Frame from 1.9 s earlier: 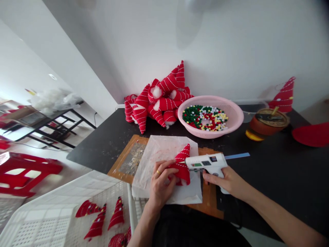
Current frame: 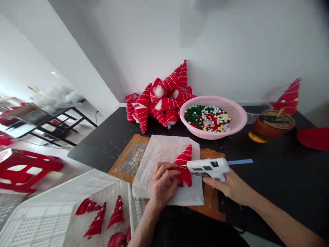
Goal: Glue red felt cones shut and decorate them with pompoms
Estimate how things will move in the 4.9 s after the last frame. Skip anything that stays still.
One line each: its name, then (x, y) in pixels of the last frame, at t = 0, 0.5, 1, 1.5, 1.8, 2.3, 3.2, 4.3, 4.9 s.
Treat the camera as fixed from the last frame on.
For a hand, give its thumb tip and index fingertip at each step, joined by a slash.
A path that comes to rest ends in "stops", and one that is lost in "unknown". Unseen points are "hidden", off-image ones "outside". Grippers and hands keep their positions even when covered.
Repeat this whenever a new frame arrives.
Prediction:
white hot glue gun: (214, 168) (215, 169) (217, 168) (223, 162) (221, 159) (217, 162) (217, 162) (222, 161) (220, 161)
left hand: (174, 174)/(181, 174) (174, 174)/(181, 174) (174, 175)/(180, 174) (174, 174)/(181, 173) (174, 174)/(181, 174) (174, 175)/(182, 175) (175, 175)/(182, 176) (171, 174)/(178, 172) (167, 172)/(172, 169)
right hand: (204, 178)/(201, 174) (205, 178)/(200, 172) (206, 178)/(202, 172) (213, 173)/(212, 179) (210, 168)/(210, 172) (207, 171)/(208, 173) (206, 171)/(212, 176) (210, 169)/(214, 175) (209, 169)/(209, 169)

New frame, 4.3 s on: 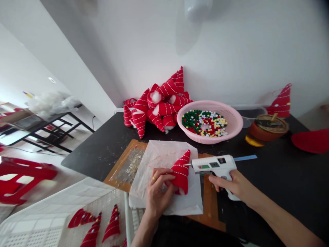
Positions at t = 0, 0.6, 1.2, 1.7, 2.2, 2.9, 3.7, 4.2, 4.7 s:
left hand: (168, 181)/(175, 180) (165, 180)/(170, 176) (163, 181)/(168, 177) (163, 181)/(167, 177) (163, 181)/(167, 177) (163, 181)/(167, 177) (165, 185)/(171, 182) stops
right hand: (208, 176)/(213, 182) (207, 175)/(207, 175) (205, 176)/(205, 175) (204, 176)/(207, 181) (204, 176)/(211, 183) (205, 177)/(212, 184) (208, 173)/(208, 175) stops

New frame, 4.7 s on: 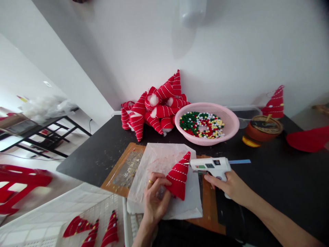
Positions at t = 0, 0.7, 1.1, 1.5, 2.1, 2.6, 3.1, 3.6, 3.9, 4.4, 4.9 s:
white hot glue gun: (216, 167) (218, 167) (228, 159) (218, 164) (218, 164) (219, 164) (225, 158) (221, 160) stops
left hand: (165, 189)/(170, 187) (164, 189)/(170, 187) (169, 190)/(177, 189) (173, 191)/(181, 191) (172, 192)/(180, 191) (170, 190)/(178, 190) (170, 192)/(179, 192) (172, 194)/(180, 194) (172, 194)/(180, 194) (172, 193)/(179, 193) (170, 190)/(178, 191)
right hand: (205, 175)/(206, 175) (207, 176)/(208, 178) (219, 168)/(220, 177) (208, 172)/(211, 175) (208, 171)/(207, 171) (208, 172)/(209, 173) (214, 166)/(215, 174) (209, 167)/(212, 172) (210, 167)/(212, 173) (211, 167)/(213, 171) (215, 169)/(220, 181)

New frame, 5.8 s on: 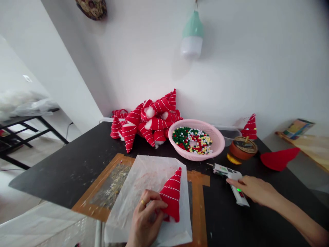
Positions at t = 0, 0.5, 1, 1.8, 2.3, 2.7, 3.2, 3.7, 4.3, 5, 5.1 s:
red felt cone with white stitching: (172, 196) (172, 194) (171, 196) (171, 202) (171, 195) (171, 196) (170, 199) (170, 198) (170, 195) stops
red pompom: hidden hidden (194, 138) (164, 194) hidden hidden hidden hidden hidden hidden hidden
white pompom: hidden hidden hidden hidden hidden hidden (169, 180) (168, 184) (166, 184) stops
left hand: (159, 206)/(167, 208) (159, 204)/(165, 207) (156, 206)/(165, 208) (158, 206)/(165, 208) (156, 206)/(165, 208) (155, 207)/(165, 208) (156, 208)/(166, 209) (155, 206)/(164, 206) (154, 207)/(162, 208) stops
right hand: (228, 179)/(246, 195) (197, 143)/(200, 146) (191, 139)/(192, 140) (166, 196)/(162, 199) (194, 141)/(195, 140) (193, 143)/(194, 140) (172, 179)/(170, 183) (176, 172)/(172, 176) (201, 145)/(203, 144) (196, 143)/(197, 141) (197, 143)/(198, 142)

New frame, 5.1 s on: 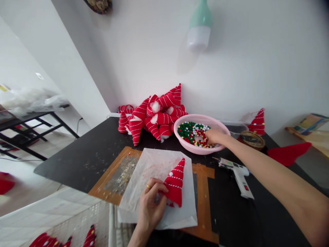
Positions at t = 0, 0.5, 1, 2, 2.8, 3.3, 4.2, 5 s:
white pompom: hidden (200, 141) (188, 172) (206, 135) hidden hidden hidden hidden
yellow pompom: hidden hidden hidden hidden hidden (181, 174) (181, 176) (187, 181)
left hand: (161, 195)/(167, 196) (161, 193)/(167, 193) (162, 191)/(165, 191) (161, 194)/(166, 194) (161, 195)/(166, 193) (162, 193)/(166, 194) (161, 193)/(166, 193) (169, 195)/(174, 201)
right hand: (201, 138)/(203, 137) (200, 141)/(201, 141) (188, 175)/(188, 173) (205, 135)/(205, 136) (198, 135)/(200, 136) (182, 175)/(182, 178) (205, 134)/(207, 134) (182, 162)/(180, 164)

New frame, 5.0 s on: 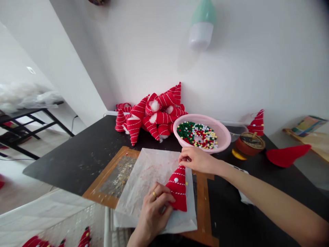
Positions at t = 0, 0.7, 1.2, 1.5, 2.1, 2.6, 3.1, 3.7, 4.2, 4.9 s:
right hand: (182, 163)/(180, 166) (183, 167)/(180, 171) (204, 132)/(200, 132) (207, 132)/(205, 134) (192, 135)/(193, 135) (185, 173)/(185, 173) (181, 176)/(182, 176) (189, 175)/(189, 173) (199, 152)/(199, 151) unknown

